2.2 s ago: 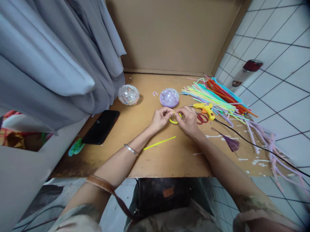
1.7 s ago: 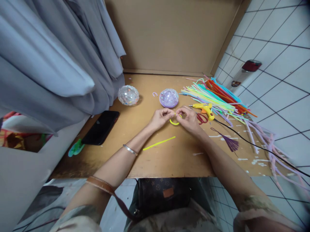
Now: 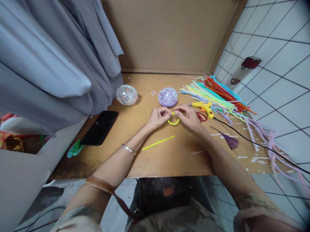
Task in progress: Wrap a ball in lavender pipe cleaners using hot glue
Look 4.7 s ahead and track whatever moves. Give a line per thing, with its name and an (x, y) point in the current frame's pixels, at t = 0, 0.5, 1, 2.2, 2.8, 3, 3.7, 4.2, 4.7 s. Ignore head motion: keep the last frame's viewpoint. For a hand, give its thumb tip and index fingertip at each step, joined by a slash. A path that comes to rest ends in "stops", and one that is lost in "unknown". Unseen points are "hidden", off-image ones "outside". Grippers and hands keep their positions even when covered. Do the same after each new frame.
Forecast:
yellow pipe cleaner loop: (173, 119) (174, 121) (174, 121) (173, 120) (174, 121) (173, 122) (174, 122) (171, 111) (174, 113)
left hand: (171, 115)/(170, 117) (172, 117)/(171, 119) (171, 117)/(171, 118) (169, 117)/(168, 120) (170, 117)/(170, 120) (170, 118)/(170, 121) (171, 118)/(170, 121) (166, 111)/(165, 114) (166, 112)/(166, 115)
right hand: (175, 113)/(172, 112) (174, 116)/(175, 119) (175, 117)/(175, 119) (173, 114)/(172, 115) (172, 116)/(173, 119) (173, 117)/(174, 120) (174, 117)/(174, 120) (168, 118)/(172, 106) (170, 116)/(171, 108)

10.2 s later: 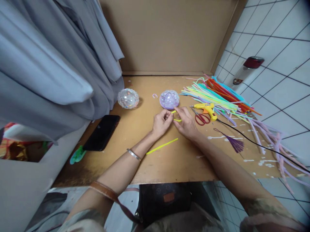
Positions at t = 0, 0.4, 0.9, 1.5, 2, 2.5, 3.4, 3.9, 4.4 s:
right hand: (174, 120)/(171, 107) (177, 114)/(175, 111) (178, 114)/(176, 116) (177, 113)/(175, 116) (178, 114)/(176, 109) (180, 113)/(178, 109) (179, 114)/(177, 114) (181, 111)/(180, 115) (179, 114)/(178, 118)

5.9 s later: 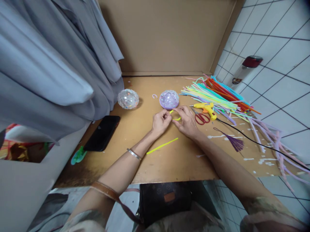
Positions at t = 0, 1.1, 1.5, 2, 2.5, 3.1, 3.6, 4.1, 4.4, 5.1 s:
right hand: (173, 120)/(171, 110) (181, 113)/(178, 113) (179, 113)/(177, 111) (181, 111)/(178, 110) (180, 112)/(178, 111) (178, 114)/(176, 110) (172, 118)/(175, 104) (173, 119)/(173, 108) (176, 119)/(174, 108) (176, 117)/(175, 106)

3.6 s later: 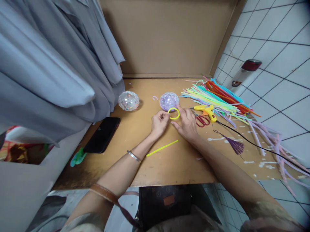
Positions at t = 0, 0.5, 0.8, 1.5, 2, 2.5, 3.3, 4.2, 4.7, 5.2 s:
yellow pipe cleaner loop: (174, 113) (176, 117) (176, 116) (178, 116) (176, 116) (174, 117) (175, 118) (177, 121) (178, 119) (171, 112)
left hand: (169, 114)/(168, 118) (172, 117)/(170, 120) (173, 118)/(172, 119) (174, 117)/(173, 119) (172, 115)/(171, 118) (172, 116)/(171, 116) (173, 116)/(172, 119) (175, 119)/(174, 121) (172, 118)/(171, 121) (165, 115)/(165, 118)
right hand: (172, 120)/(176, 106) (173, 121)/(173, 110) (176, 121)/(174, 110) (176, 119)/(175, 109) (175, 118)/(173, 112) (176, 117)/(173, 117) (177, 116)/(173, 116) (177, 117)/(173, 117) (175, 118)/(173, 109) (175, 118)/(174, 109)

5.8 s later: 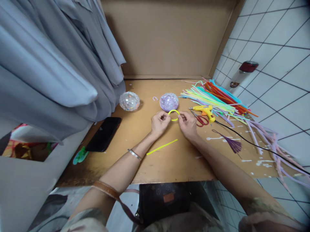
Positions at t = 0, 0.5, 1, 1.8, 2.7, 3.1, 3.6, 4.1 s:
left hand: (168, 117)/(168, 120) (168, 117)/(168, 120) (166, 116)/(166, 119) (167, 117)/(168, 120) (168, 118)/(168, 120) (170, 118)/(170, 120) (174, 120)/(173, 122) (175, 118)/(174, 121)
right hand: (179, 115)/(176, 114) (180, 115)/(177, 115) (174, 118)/(174, 110) (172, 119)/(176, 112) (172, 119)/(175, 112) (177, 115)/(177, 109) (180, 113)/(178, 116) (181, 113)/(178, 114)

